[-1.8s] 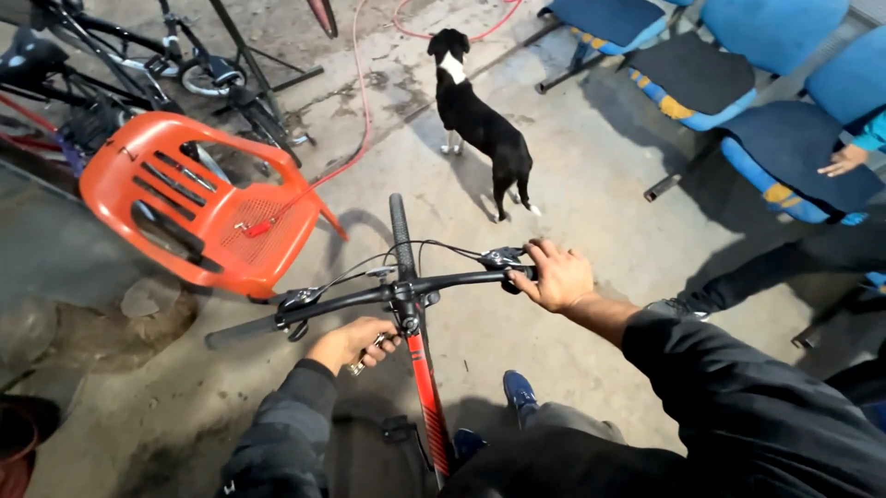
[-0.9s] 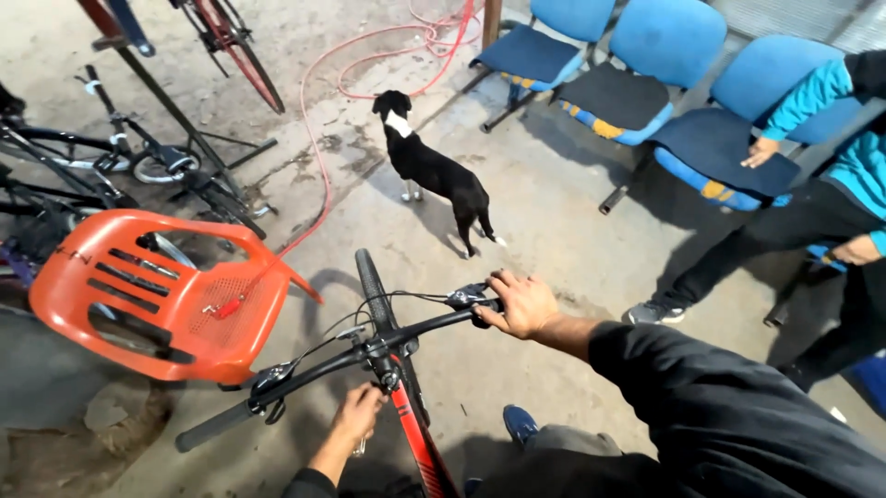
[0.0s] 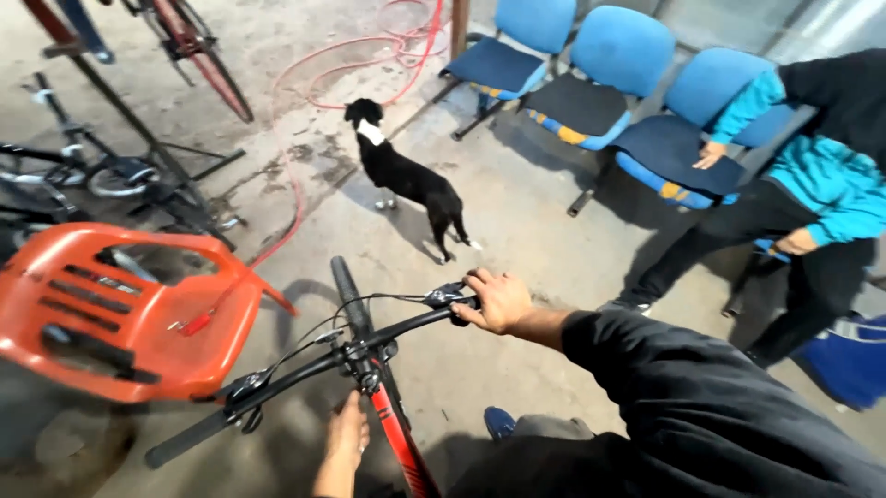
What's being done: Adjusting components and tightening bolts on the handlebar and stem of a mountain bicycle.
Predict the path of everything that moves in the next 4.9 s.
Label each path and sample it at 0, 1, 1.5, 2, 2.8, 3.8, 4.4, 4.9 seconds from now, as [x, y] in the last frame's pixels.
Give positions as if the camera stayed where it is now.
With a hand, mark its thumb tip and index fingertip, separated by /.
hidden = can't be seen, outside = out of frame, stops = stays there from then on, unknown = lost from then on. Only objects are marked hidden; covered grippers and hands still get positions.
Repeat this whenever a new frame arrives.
red and black mountain bicycle: [383, 409] [383, 387] [382, 395] [383, 402] [385, 372] [429, 407] [432, 425] [432, 433]
folding hex key multi-tool: [360, 440] [369, 385] [364, 390] [365, 393] [440, 389] [429, 361] [437, 388] [430, 389]
left hand: [352, 393]/[363, 400] [379, 372]/[371, 376] [376, 376]/[370, 380] [375, 380]/[368, 379] [428, 376]/[425, 381] [372, 346]/[342, 340] [376, 354]/[348, 337] [377, 355]/[348, 339]
right hand: [457, 309]/[468, 282] [465, 291]/[467, 263] [464, 293]/[465, 267] [465, 297]/[467, 272] [438, 403]/[436, 399] [428, 362]/[426, 365] [416, 403]/[416, 396] [406, 411]/[410, 400]

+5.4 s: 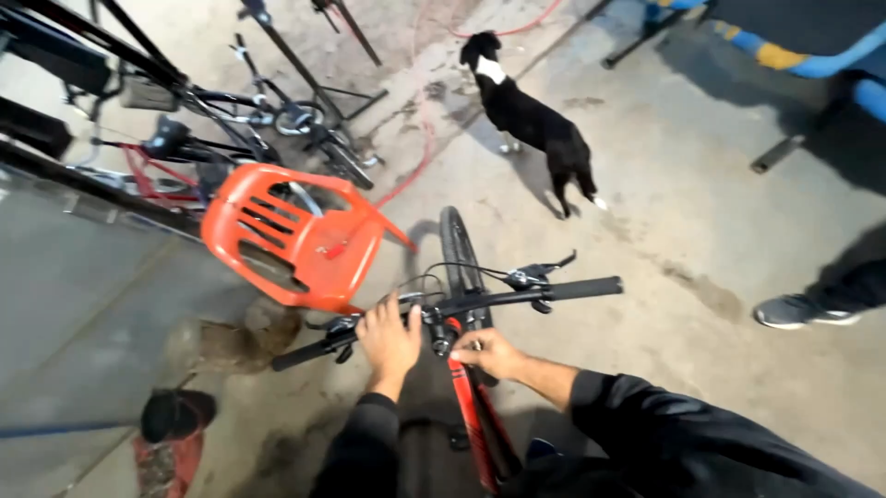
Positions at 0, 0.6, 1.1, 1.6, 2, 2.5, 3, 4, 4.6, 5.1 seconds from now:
red and black mountain bicycle: [460, 380] [450, 385] [455, 391] [445, 385] [429, 368] [441, 355] [437, 346] [423, 328] [447, 335] [442, 335]
folding hex key multi-tool: [473, 346] [454, 354] [456, 353] [458, 351] [465, 329] hidden hidden hidden [518, 292] [523, 290]
left hand: [420, 309]/[396, 292] [409, 313]/[388, 296] [402, 317]/[378, 302] [397, 308]/[374, 291] [399, 294]/[371, 279] [417, 280]/[384, 269] [418, 277]/[392, 263] [432, 272]/[395, 267] [448, 265]/[416, 250] [444, 266]/[412, 251]
right hand: [450, 358]/[453, 352] [439, 366]/[449, 359] [435, 366]/[451, 368] [432, 357]/[443, 357] [451, 320]/[458, 349] [469, 297]/[485, 324] [467, 296]/[493, 325] [498, 279]/[520, 306] [511, 293]/[529, 310] [500, 293]/[529, 314]

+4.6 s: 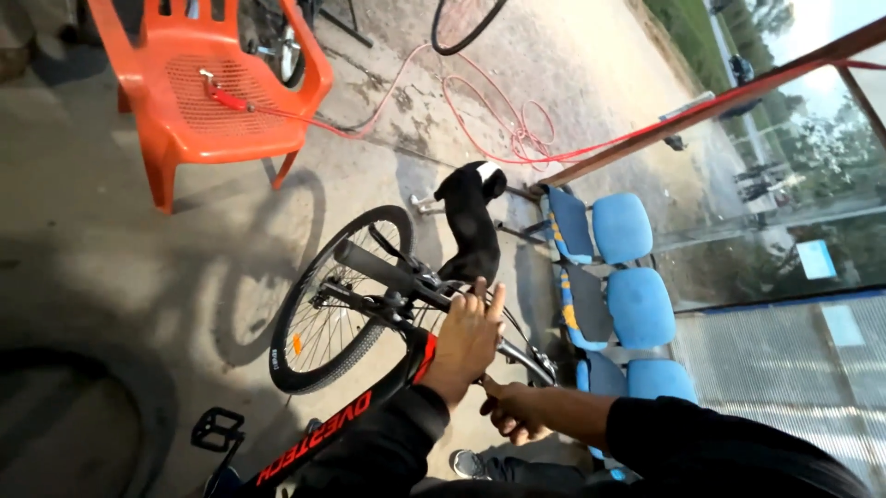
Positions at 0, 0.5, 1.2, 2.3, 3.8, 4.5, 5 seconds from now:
red and black mountain bicycle: [413, 360] [414, 357] [452, 332] [373, 374] [405, 363] [403, 354] [384, 346]
folding hex key multi-tool: [493, 391] [512, 400] [488, 382] [380, 337] [351, 311] [381, 300] [409, 299]
left hand: [501, 322]/[497, 282] [497, 319]/[496, 279] [464, 364]/[451, 350] [396, 339]/[385, 333] [411, 322]/[397, 305] [397, 306]/[378, 308] [427, 303]/[417, 303]
right hand: [480, 384]/[491, 415] [485, 378]/[490, 418] [488, 366]/[480, 387] [521, 380]/[524, 372] [550, 368]/[548, 363] [545, 360]/[542, 355] [541, 347]/[540, 343]

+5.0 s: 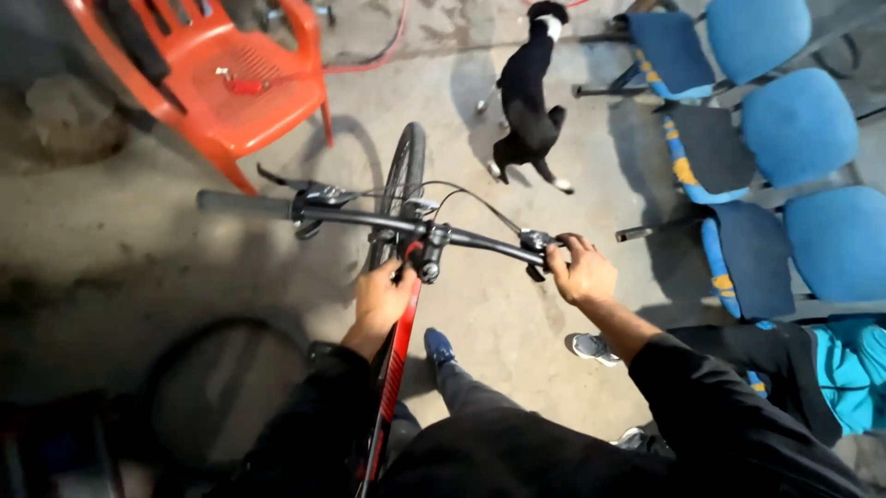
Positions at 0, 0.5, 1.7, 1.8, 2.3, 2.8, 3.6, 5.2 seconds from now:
red and black mountain bicycle: [406, 318] [404, 327] [350, 303] [360, 298] [376, 340] [336, 435] [372, 367] [345, 461]
folding hex key multi-tool: [395, 274] [387, 293] [311, 253] [319, 247] [317, 311] hidden hidden hidden
left hand: [409, 269]/[407, 272] [401, 279]/[397, 288] [322, 244]/[334, 259] [334, 237]/[323, 246] [327, 300]/[337, 309] outside outside outside
right hand: [551, 248]/[558, 241] [537, 242]/[542, 235] [496, 232]/[481, 176] [503, 221]/[485, 163] [522, 222]/[498, 170] [505, 316]/[492, 268] [535, 283]/[559, 273] outside/[515, 485]

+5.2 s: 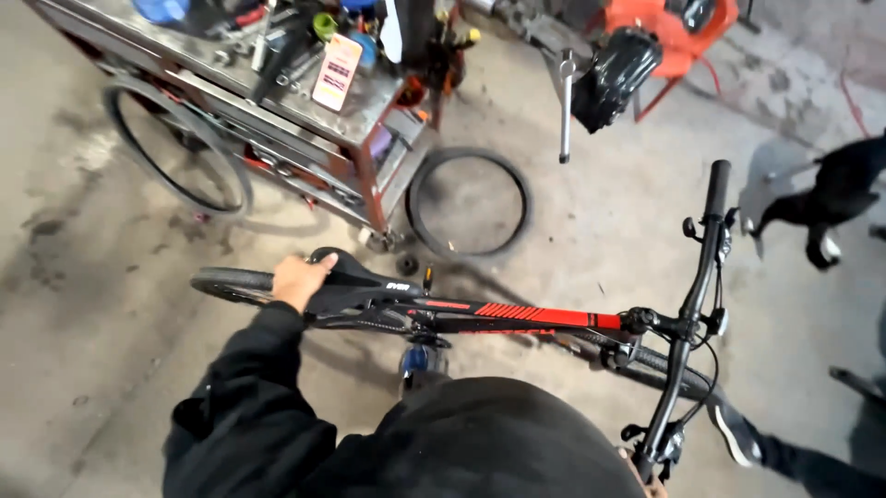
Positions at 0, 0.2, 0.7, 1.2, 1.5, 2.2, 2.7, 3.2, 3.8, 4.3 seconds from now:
red and black mountain bicycle: [512, 315] [501, 273] [495, 270] [524, 286] [526, 296] stops
folding hex key multi-tool: hidden hidden [350, 407] [356, 400] [354, 398] [369, 412] [400, 449] [419, 473] [535, 465] [521, 384]
left hand: [332, 257]/[306, 265] [367, 270]/[352, 271] [355, 385]/[366, 395] [364, 375]/[360, 379] [344, 372]/[348, 366] [369, 398]/[362, 370] [420, 426]/[416, 402] [428, 407]/[434, 417] [552, 484]/[547, 461] [548, 369]/[537, 363]
right hand: [632, 453]/[620, 437] [610, 389]/[597, 385] [618, 368]/[606, 380] [657, 363]/[684, 354] [599, 373]/[613, 354] [386, 448]/[378, 418] [420, 435]/[415, 420] [471, 490]/[469, 472] outside/[625, 486] [641, 442]/[661, 430]

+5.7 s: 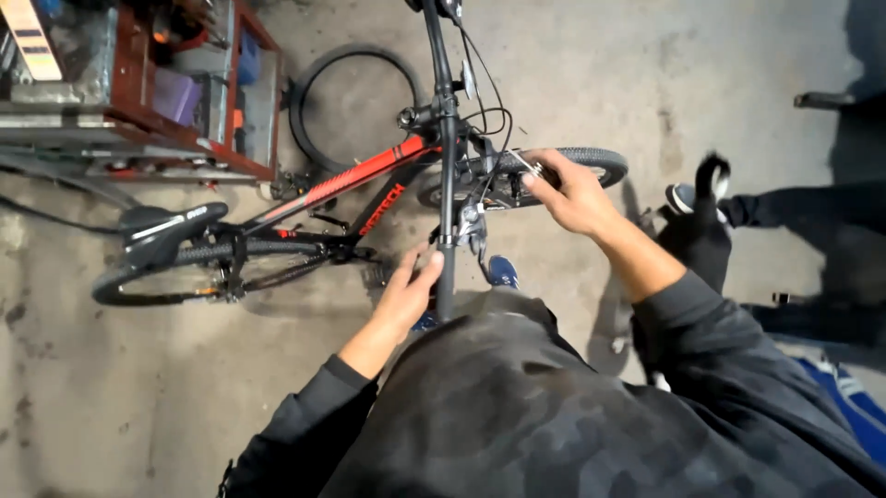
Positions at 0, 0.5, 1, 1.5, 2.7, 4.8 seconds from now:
red and black mountain bicycle: [363, 187] [373, 179] [376, 187] [377, 189] [381, 186] [345, 202]
folding hex key multi-tool: [530, 169] [494, 118] [494, 119] [492, 125] [493, 128] [483, 116]
left hand: [438, 250]/[424, 241] [442, 255]/[432, 256] [432, 271]/[450, 286] [436, 274]/[453, 286] [442, 266]/[457, 289] [406, 292]/[424, 294]
right hand: [523, 179]/[522, 157] [496, 125]/[493, 117] [497, 128]/[497, 125] [486, 139]/[500, 124] [473, 137]/[491, 134] [479, 117]/[506, 144]

